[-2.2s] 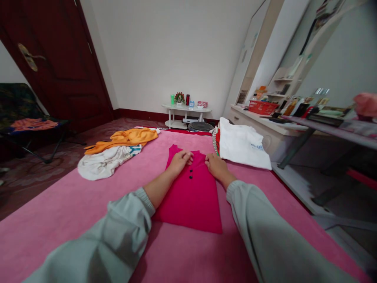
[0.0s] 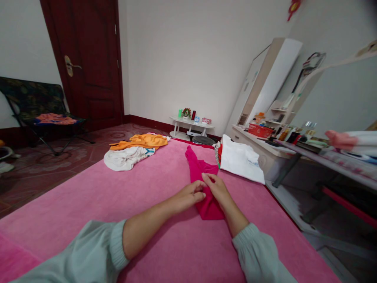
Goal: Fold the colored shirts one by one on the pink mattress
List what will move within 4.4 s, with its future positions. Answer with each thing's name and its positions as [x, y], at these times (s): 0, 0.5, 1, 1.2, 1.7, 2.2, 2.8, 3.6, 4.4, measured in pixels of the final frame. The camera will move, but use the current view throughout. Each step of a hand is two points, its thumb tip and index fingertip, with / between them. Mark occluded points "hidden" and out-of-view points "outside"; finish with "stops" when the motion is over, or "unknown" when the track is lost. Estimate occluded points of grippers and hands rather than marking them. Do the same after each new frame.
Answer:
magenta shirt with black buttons: [203, 175] [208, 189] [213, 193] [216, 195] [246, 144] [240, 155] [236, 156] [241, 158] [241, 157]
left hand: [209, 200]/[211, 192] [200, 184]/[202, 183] [198, 159]/[197, 159] [191, 161]/[190, 160] [191, 167]/[189, 162] stops
right hand: [202, 175]/[202, 175] [210, 178]/[208, 177] unknown

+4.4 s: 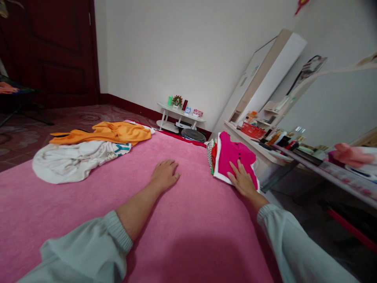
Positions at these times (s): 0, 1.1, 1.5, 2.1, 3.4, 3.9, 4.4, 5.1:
orange T-shirt with black trim: [112, 133] [112, 133] [112, 133] [105, 137] [175, 182] [178, 177] [167, 210] [153, 246]
left hand: [179, 173]/[178, 165] [144, 171]/[143, 157] [82, 139]/[77, 122] [126, 141]/[130, 133] [149, 173]/[153, 169] [150, 180]/[150, 161] [154, 170]/[141, 156] [176, 209]/[193, 189]
right hand: [231, 172]/[233, 162] [182, 196]/[179, 191] [181, 195]/[177, 190] [188, 187]/[186, 183] [207, 186]/[207, 184] [190, 205]/[191, 192] outside [195, 195]/[194, 192]

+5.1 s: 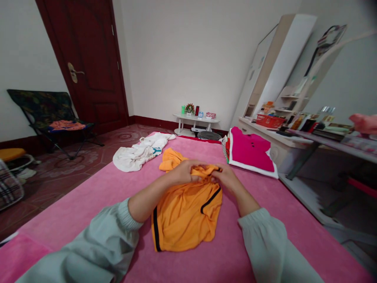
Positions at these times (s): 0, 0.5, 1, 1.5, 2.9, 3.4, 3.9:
orange T-shirt with black trim: [187, 204] [220, 184] [202, 144] [193, 168] [190, 158] [194, 159] [193, 160]
left hand: [198, 179]/[208, 166] [206, 227]/[199, 214] [149, 129]/[147, 129] [167, 173]/[171, 157] [164, 151]/[160, 152] [171, 169]/[169, 162] [161, 149]/[160, 147]
right hand: [211, 171]/[211, 171] [268, 159]/[274, 158] [267, 154]/[270, 154] [227, 169]/[234, 158] [217, 171]/[220, 168] [220, 165]/[222, 165] [228, 166]/[229, 163]

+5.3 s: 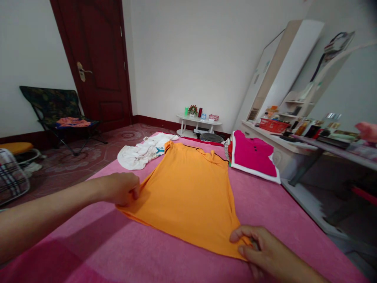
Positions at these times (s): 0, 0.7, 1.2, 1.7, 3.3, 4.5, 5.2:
orange T-shirt with black trim: [188, 193] [197, 196] [192, 195] [193, 195] [183, 189] [194, 190] [194, 190]
right hand: [236, 249]/[232, 243] [227, 165]/[224, 165] [215, 157]/[213, 157] [240, 146]/[241, 148] [214, 159]/[218, 156] [213, 158]/[218, 156] [208, 158]/[214, 155]

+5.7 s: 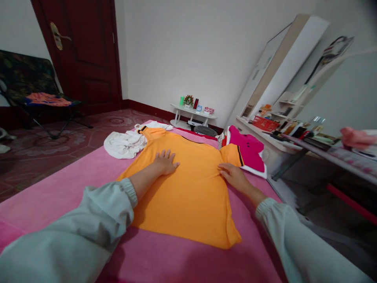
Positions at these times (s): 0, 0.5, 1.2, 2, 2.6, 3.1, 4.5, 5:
left hand: [179, 163]/[174, 155] [179, 165]/[175, 157] [194, 181]/[193, 168] unknown
right hand: [222, 172]/[217, 169] [226, 199]/[221, 192] [232, 202]/[230, 202] [235, 234]/[242, 241] [206, 188]/[202, 178] [214, 178]/[223, 179] [190, 163]/[193, 156] [191, 164]/[193, 158]

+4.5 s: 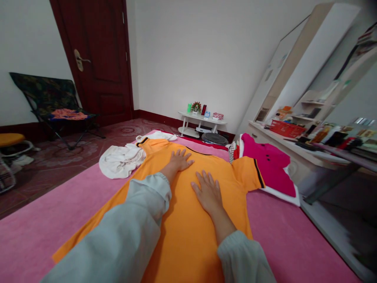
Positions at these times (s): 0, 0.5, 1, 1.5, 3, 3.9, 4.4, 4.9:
orange T-shirt with black trim: [186, 200] [186, 200] [186, 200] [182, 208] [190, 216] [194, 215] [201, 214] hidden
left hand: [194, 162]/[190, 155] [166, 197]/[168, 180] [140, 161]/[142, 153] [152, 152]/[150, 149] [115, 247]/[117, 236] [139, 247]/[134, 246] outside [193, 178]/[188, 168]
right hand: [193, 184]/[198, 174] [194, 185]/[198, 175] [195, 185]/[198, 176] [195, 185]/[198, 176] [185, 168]/[189, 156] [197, 165]/[193, 160] [201, 159]/[198, 157] unknown

